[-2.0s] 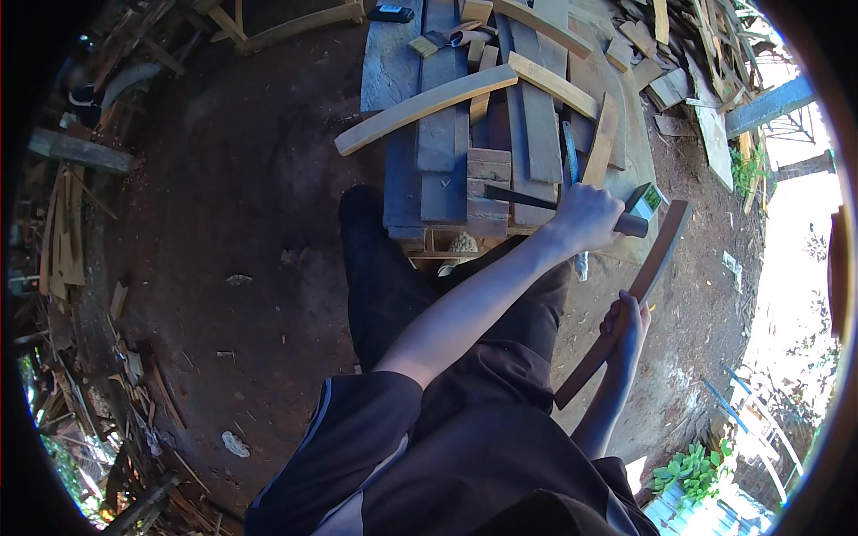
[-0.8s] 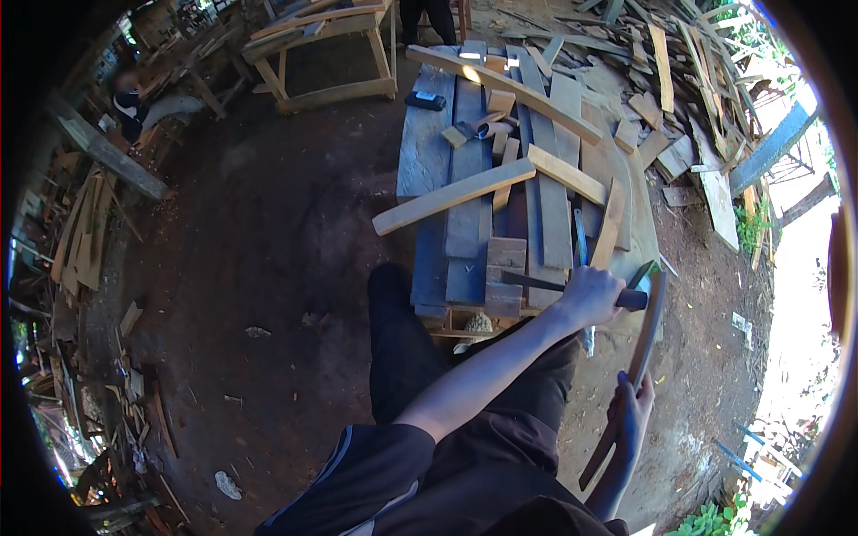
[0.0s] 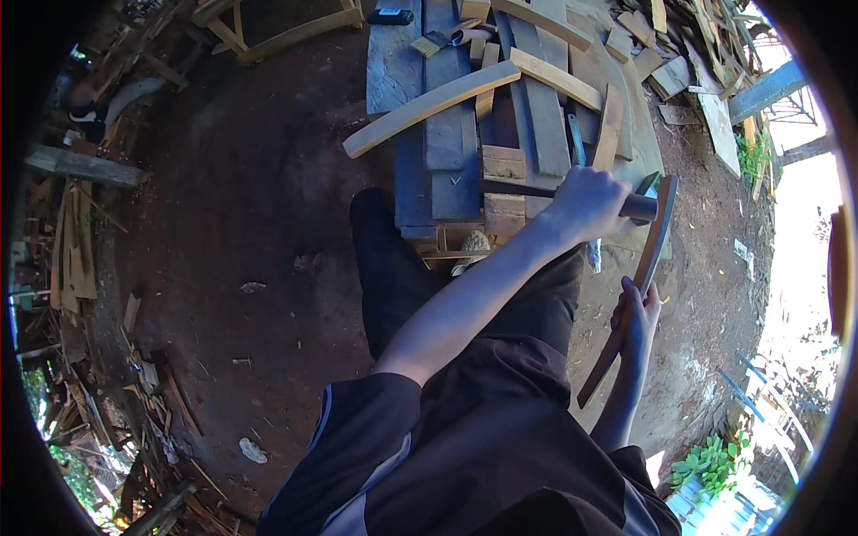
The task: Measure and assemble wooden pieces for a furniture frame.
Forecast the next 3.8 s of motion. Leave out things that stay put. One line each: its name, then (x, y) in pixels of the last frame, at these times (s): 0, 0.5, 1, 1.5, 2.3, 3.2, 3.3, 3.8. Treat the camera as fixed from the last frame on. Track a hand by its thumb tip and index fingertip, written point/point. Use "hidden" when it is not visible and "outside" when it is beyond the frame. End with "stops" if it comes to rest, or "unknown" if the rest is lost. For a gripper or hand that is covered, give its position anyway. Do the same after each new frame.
chisel with dark handle: (571, 197) (581, 205) (582, 201) (573, 198) (560, 195) (589, 200) (590, 200) (580, 196)
curved brown wooden slat: (639, 291) (640, 303) (657, 296) (644, 297) (632, 300) (633, 300) (638, 301) (660, 296)
left hand: (621, 212)/(614, 199) (631, 224)/(627, 211) (626, 219)/(621, 206) (619, 217)/(616, 205) (603, 208)/(599, 199) (646, 218)/(635, 208) (646, 219)/(634, 209) (631, 213)/(626, 200)
right hand: (626, 278)/(630, 289) (630, 286)/(636, 293) (650, 284)/(653, 286) (634, 288)/(638, 290) (620, 297)/(625, 301) (620, 292)/(625, 301) (622, 291)/(629, 302) (644, 294)/(651, 296)

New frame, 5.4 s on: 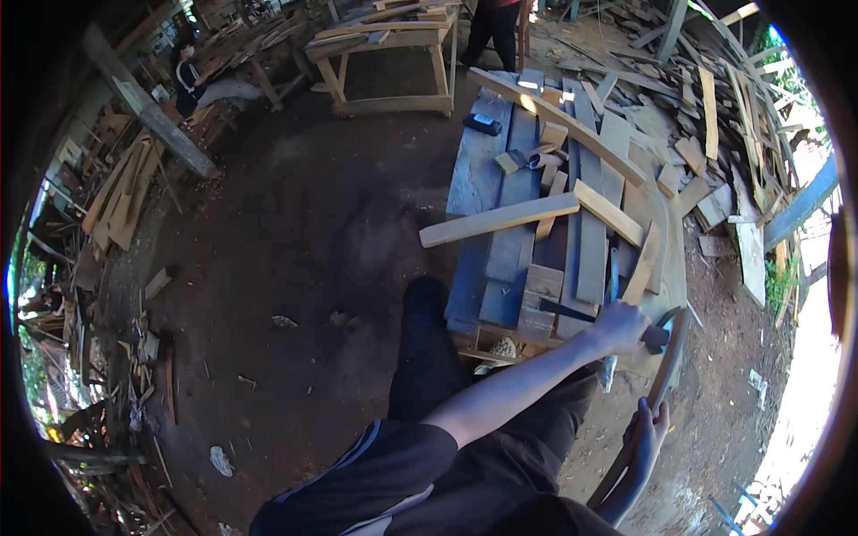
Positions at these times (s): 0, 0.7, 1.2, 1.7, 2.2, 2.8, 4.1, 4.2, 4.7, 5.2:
chisel with dark handle: (605, 323) (602, 322) (605, 321) (603, 322) (605, 323) (605, 329) (585, 314) (583, 313) (609, 328) (609, 323)
curved brown wooden slat: (653, 406) (653, 413) (672, 489) (689, 446) (700, 411) (661, 408) (660, 416) (658, 418) (649, 396) (645, 399)
left hand: (639, 342)/(638, 329) (639, 342)/(637, 330) (640, 338)/(638, 327) (640, 339)/(637, 329) (643, 340)/(641, 328) (642, 351)/(640, 340) (621, 332)/(619, 321) (620, 330)/(617, 318) (647, 351)/(644, 339) (649, 344)/(647, 333)
right hand: (648, 399)/(651, 404) (642, 402)/(651, 402) (650, 501)/(632, 481) outside/(652, 535) (691, 407)/(689, 404) (654, 398)/(654, 409) (663, 399)/(658, 407) (669, 391)/(663, 399) (641, 379)/(641, 393) (635, 383)/(636, 397)

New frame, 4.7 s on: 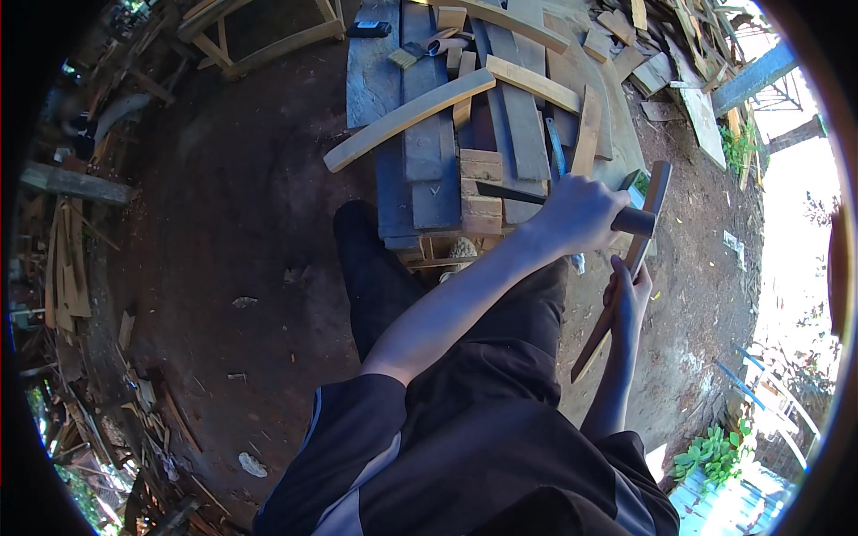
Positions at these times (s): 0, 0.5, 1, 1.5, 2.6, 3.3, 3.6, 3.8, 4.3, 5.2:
curved brown wooden slat: (630, 272) (626, 276) (639, 285) (640, 290) (645, 240) (652, 233) (654, 234) (654, 233) (653, 235) (655, 252)
left hand: (618, 224)/(611, 212) (618, 216)/(612, 204) (613, 212)/(609, 200) (608, 211)/(601, 201) (612, 227)/(603, 213) (490, 261)/(480, 254) (493, 261)/(483, 255) (492, 261)/(481, 253) (494, 259)/(484, 253) (605, 214)/(603, 198)
right hand: (617, 255)/(620, 270) (612, 260)/(616, 275) (624, 268)/(626, 281) (628, 273)/(628, 285) (632, 223)/(633, 220) (635, 219)/(635, 215) (638, 220)/(635, 219) (637, 220)/(637, 218) (636, 222)/(636, 221) (647, 230)/(642, 237)

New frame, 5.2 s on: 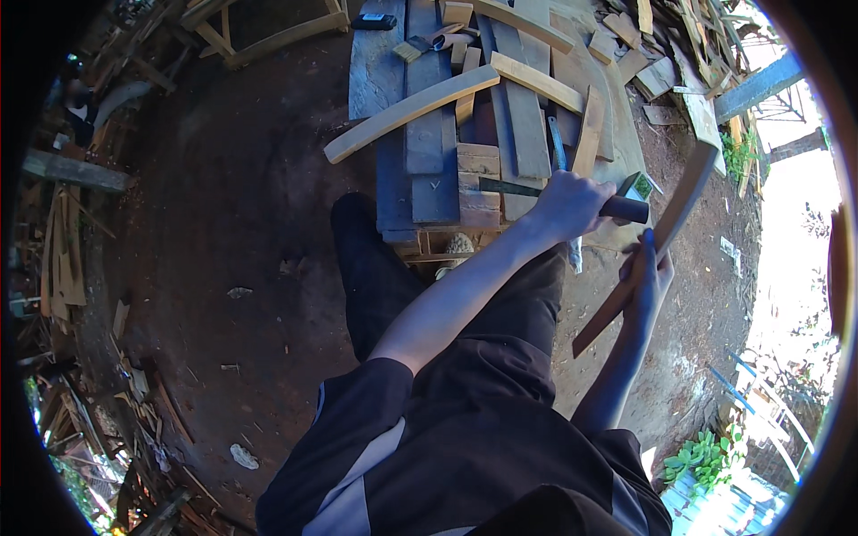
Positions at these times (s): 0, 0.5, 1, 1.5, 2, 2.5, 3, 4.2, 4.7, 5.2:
chisel with dark handle: (564, 198) (560, 200) (541, 189) (568, 198) (553, 191) (555, 188) (572, 192) (562, 196) (563, 203) (561, 204)
curved brown wooden slat: (653, 255) (628, 290) (656, 290) (643, 286) (656, 292) (642, 275) (643, 277) (545, 276) (526, 280) (517, 284)
left hand: (604, 214)/(604, 199) (596, 219)/(594, 203) (581, 204)/(576, 190) (608, 213)/(607, 198) (591, 207)/(589, 193) (597, 199)/(595, 184) (618, 205)/(613, 187) (604, 211)/(601, 195) (602, 221)/(602, 204) (599, 224)/(598, 210)
right hand: (646, 232)/(641, 239) (632, 274)/(630, 280) (648, 272)/(649, 279) (629, 273)/(632, 285) (652, 263)/(649, 268) (629, 261)/(631, 273) (630, 263)/(632, 277) (528, 263)/(527, 259) (509, 263)/(505, 266) (502, 267)/(499, 274)

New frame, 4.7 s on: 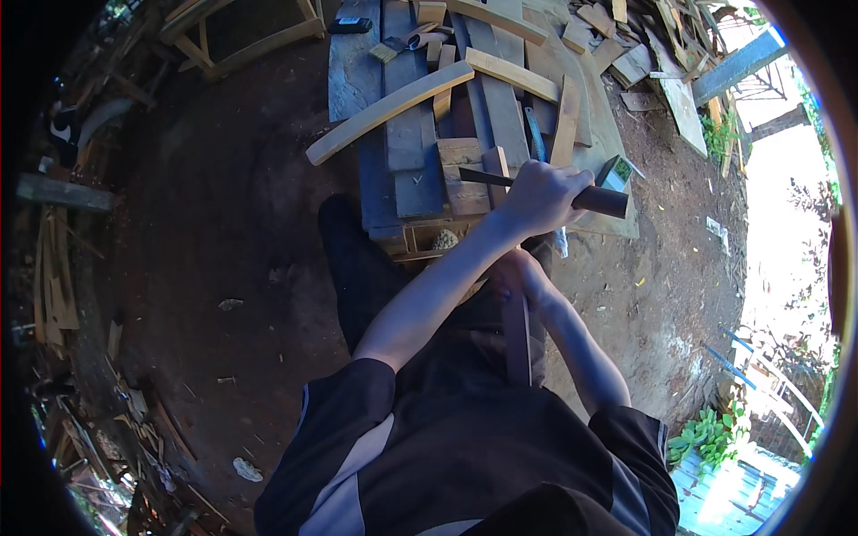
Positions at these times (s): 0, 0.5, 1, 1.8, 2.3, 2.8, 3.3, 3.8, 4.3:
chisel with dark handle: (543, 189) (541, 191) (539, 188) (534, 179) (512, 174) (553, 185) (546, 173) (544, 179) (541, 181)
curved brown wooden slat: (512, 268) (504, 272) (503, 271) (624, 263) (602, 262) (589, 256) (607, 260) (635, 266) (635, 280)
left hand: (583, 204)/(582, 187) (581, 207)/(578, 193) (581, 203)/(576, 190) (573, 188)/(568, 175) (551, 178)/(545, 167) (593, 197)/(590, 183) (596, 181)/(590, 163) (586, 191)/(582, 176) (581, 193)/(576, 181)
right hand: (494, 253)/(491, 256) (488, 257)/(486, 264) (488, 256)/(485, 265) (612, 252)/(612, 254) (597, 247)/(599, 250) (579, 244)/(581, 249) (598, 242)/(599, 251) (624, 249)/(623, 254) (636, 254)/(632, 258)

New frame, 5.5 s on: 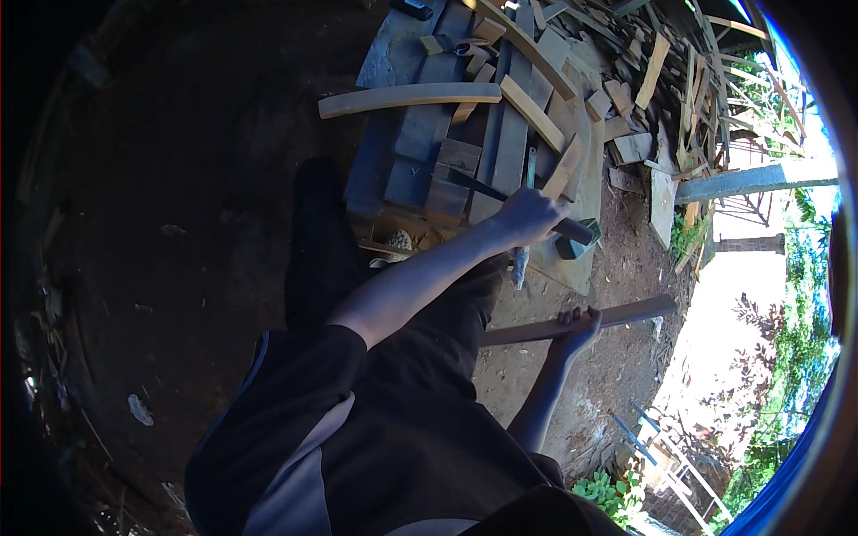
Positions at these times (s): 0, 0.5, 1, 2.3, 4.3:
curved brown wooden slat: (579, 324) (584, 313) (572, 299) (587, 280) (595, 288)
right hand: (579, 299)/(578, 306) (581, 298)/(580, 303) (571, 293)/(571, 299) (593, 258)/(583, 251) (610, 262)/(601, 267)

